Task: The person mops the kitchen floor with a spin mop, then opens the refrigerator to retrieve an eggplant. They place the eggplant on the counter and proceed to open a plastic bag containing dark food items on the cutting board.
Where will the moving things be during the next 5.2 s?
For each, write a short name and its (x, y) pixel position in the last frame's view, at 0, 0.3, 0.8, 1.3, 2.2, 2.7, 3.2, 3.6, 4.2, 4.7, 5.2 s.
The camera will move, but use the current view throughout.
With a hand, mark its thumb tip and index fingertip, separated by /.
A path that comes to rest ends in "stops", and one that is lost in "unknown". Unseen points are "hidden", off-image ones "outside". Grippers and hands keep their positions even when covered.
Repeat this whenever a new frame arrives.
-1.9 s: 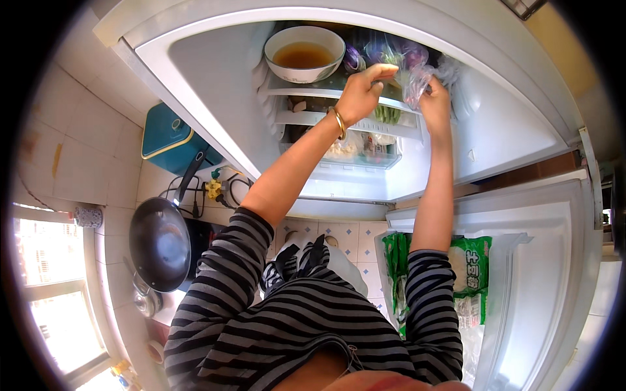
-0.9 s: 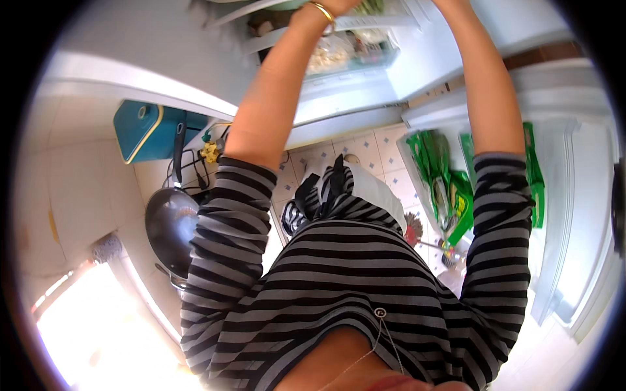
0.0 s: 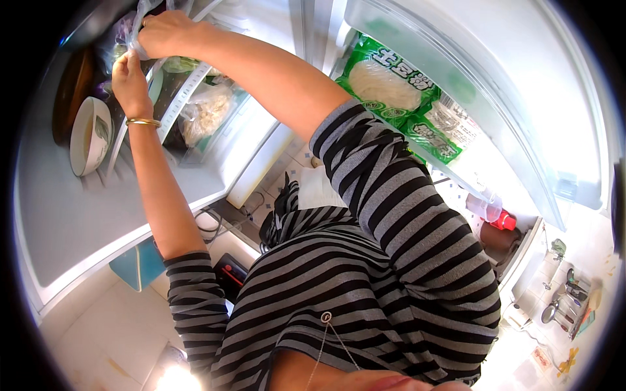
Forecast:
purple eggplant: hidden hidden hidden hidden (145, 23) (158, 10) (182, 1) (179, 13) (224, 75) (222, 164) (342, 200)
clear plastic vegetable bag: (132, 34) (123, 49) hidden hidden (156, 12) (158, 2) (166, 4) (152, 15) stops
left hand: (134, 52)/(137, 51) (145, 50)/(148, 56) (130, 54)/(133, 59) (132, 54)/(131, 63) (148, 50)/(138, 25) (142, 45)/(141, 20) (180, 27)/(178, 19) (152, 61)/(149, 55) (158, 86)/(133, 70) (236, 226)/(166, 144) (333, 214)/(286, 179)
right hand: (153, 46)/(151, 43) (142, 47)/(146, 43) (164, 27)/(162, 26) (157, 26)/(158, 23) (169, 18)/(163, 13) outside outside outside (334, 112)/(327, 77) (332, 165)/(302, 152) (399, 180)/(376, 177)

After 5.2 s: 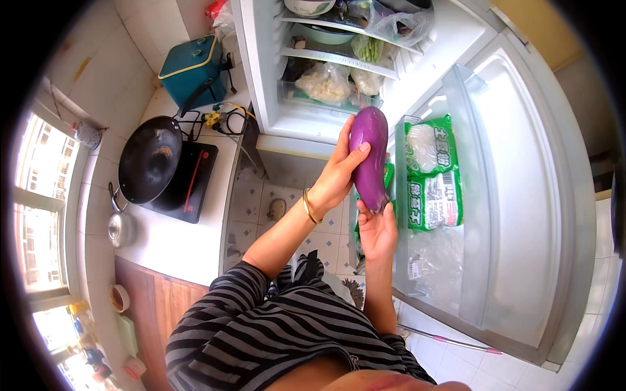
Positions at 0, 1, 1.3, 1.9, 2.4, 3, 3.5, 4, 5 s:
purple eggplant: (370, 156) (351, 121) (303, 174) (216, 227) (191, 242) (178, 256) (187, 273) (192, 260) (203, 261)
refrigerator door: (489, 200) (489, 200) (489, 200) (488, 193) (479, 215) (422, 86) (408, 79) (364, 75) (364, 75)
left hand: (367, 145)/(360, 120) (333, 91)/(355, 92) (285, 153)/(302, 149) (193, 218)/(209, 205) (174, 234)/(188, 222) (162, 251)/(172, 239) (171, 273)/(178, 268) (181, 259)/(182, 266) (257, 231)/(256, 223)
right hand: (392, 205)/(381, 191) (369, 279)/(365, 268) (390, 305)/(385, 301) (399, 298)/(397, 294) (340, 293)/(340, 293) (284, 137)/(285, 130) (262, 138)/(256, 138) (234, 224)/(231, 226) (255, 216)/(255, 214)

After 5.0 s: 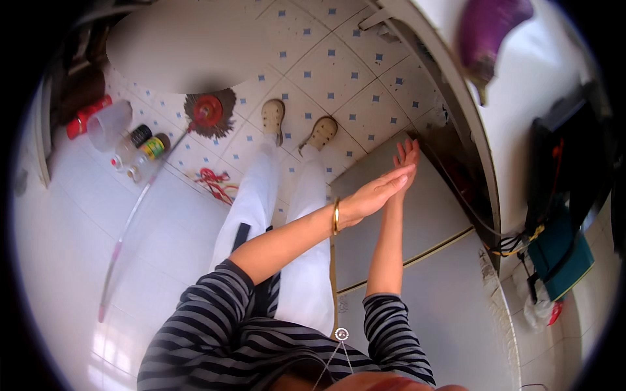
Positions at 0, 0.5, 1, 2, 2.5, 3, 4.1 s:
clear bag of dark food: hidden (410, 43) (444, 49) (304, 106) (303, 96) (311, 91) (193, 136)
left hand: (406, 180)/(412, 167) (345, 128)/(352, 118) (341, 141)/(353, 131) (309, 112)/(315, 110) (313, 110)/(316, 103) (326, 119)/(322, 101) (259, 134)/(253, 120)
right hand: (416, 152)/(414, 141) (359, 79)/(364, 71) (451, 61)/(461, 55) (331, 128)/(334, 115) (350, 113)/(353, 102) (371, 125)/(373, 118) (264, 133)/(258, 119)

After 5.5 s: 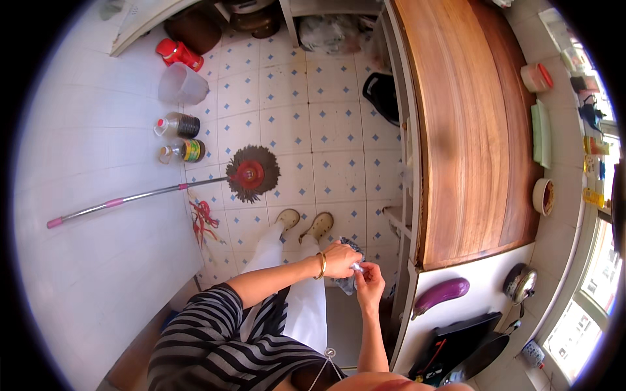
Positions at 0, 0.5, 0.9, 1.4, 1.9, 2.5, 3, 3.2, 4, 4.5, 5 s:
clear bag of dark food: (348, 266) (318, 156) (283, 71) (315, 25) (318, 35) (316, 21) (290, 20) (283, 15) (233, 23) (240, 11) (244, 8)
large stuffed green-printed plastic bag: (331, 34) (331, 34) (331, 34) (331, 34) hidden hidden (330, 34) (309, 41) (323, 25) (315, 30) (321, 26)
left hand: (350, 271)/(353, 264) (323, 166)/(321, 156) (292, 81)/(288, 76) (315, 28)/(311, 34) (320, 36)/(315, 43) (319, 25)/(314, 26) (280, 20)/(282, 19) (268, 9)/(278, 16) (262, 10)/(253, 10) (260, 6)/(260, 0) (257, 9)/(263, 2)
right hand: (358, 271)/(362, 266) (331, 160)/(331, 152) (306, 76)/(301, 65) (376, 5)/(376, 6) (371, 1)/(371, 2) (364, 0)/(364, 1) (323, 4)/(322, 5) (298, 5)/(298, 4) outside outside outside

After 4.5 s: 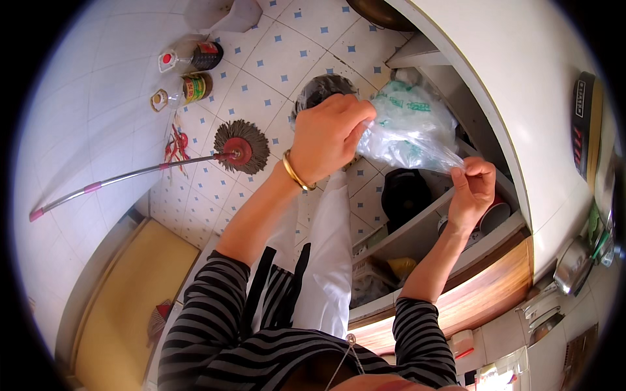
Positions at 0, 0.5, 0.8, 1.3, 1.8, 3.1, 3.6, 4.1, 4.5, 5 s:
clear bag of dark food: (323, 96) (335, 106) (346, 112) (346, 113) (367, 138) (343, 381) outside (288, 386) (298, 389) (309, 378)
large stuffed green-printed plastic bag: (409, 127) (420, 127) (417, 132) (412, 135) (417, 130) (426, 116) stops
small empty green-printed plastic bag: hidden hidden hidden (477, 207) (399, 217) (336, 367) (294, 386) (280, 380) (284, 385) (304, 374)
left hand: (360, 125)/(371, 122) (342, 147)/(362, 154) (357, 156)/(373, 165) (370, 141)/(387, 135) (384, 170)/(398, 169) (353, 370)/(376, 364) (310, 384)/(318, 386) (296, 381)/(299, 380) (306, 382)/(309, 381) (320, 376)/(320, 375)
right hand: (447, 168)/(462, 167) (486, 181)/(486, 172) (419, 156)/(424, 142) (486, 203)/(483, 186) (406, 198)/(415, 176) (354, 357)/(374, 349) (309, 387)/(314, 389) (295, 382)/(296, 382) (296, 388)/(295, 385) (315, 376)/(318, 373)

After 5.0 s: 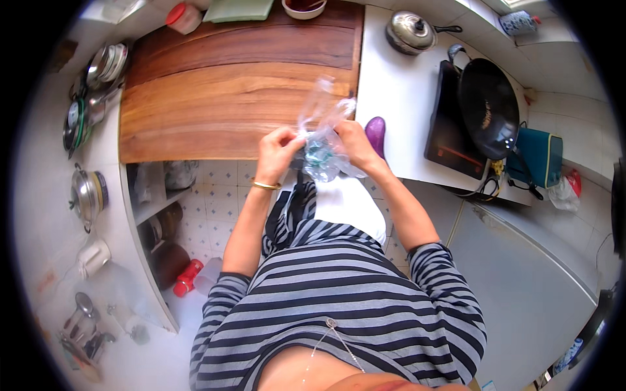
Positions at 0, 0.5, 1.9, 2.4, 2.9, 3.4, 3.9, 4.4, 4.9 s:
clear bag of dark food: (315, 156) (313, 147) (318, 115) (294, 120) stops
small empty green-printed plastic bag: (337, 156) (333, 143) (353, 132) (391, 98) (305, 110) (269, 97) (241, 105) (223, 125) (256, 122)
left hand: (302, 140)/(300, 142) (293, 133)/(292, 129) (273, 102)/(277, 115) (268, 99)/(260, 96) (300, 116)/(295, 106) (231, 123)/(239, 118) (217, 141)/(222, 127) (195, 155)/(201, 147) (254, 130)/(260, 127)
right hand: (328, 137)/(326, 131) (322, 124)/(321, 120) (355, 110)/(358, 110) (399, 81)/(391, 79) (329, 84)/(322, 85) (367, 68)/(350, 69) (286, 85)/(279, 85) (276, 95)/(281, 104) (251, 124)/(261, 119)

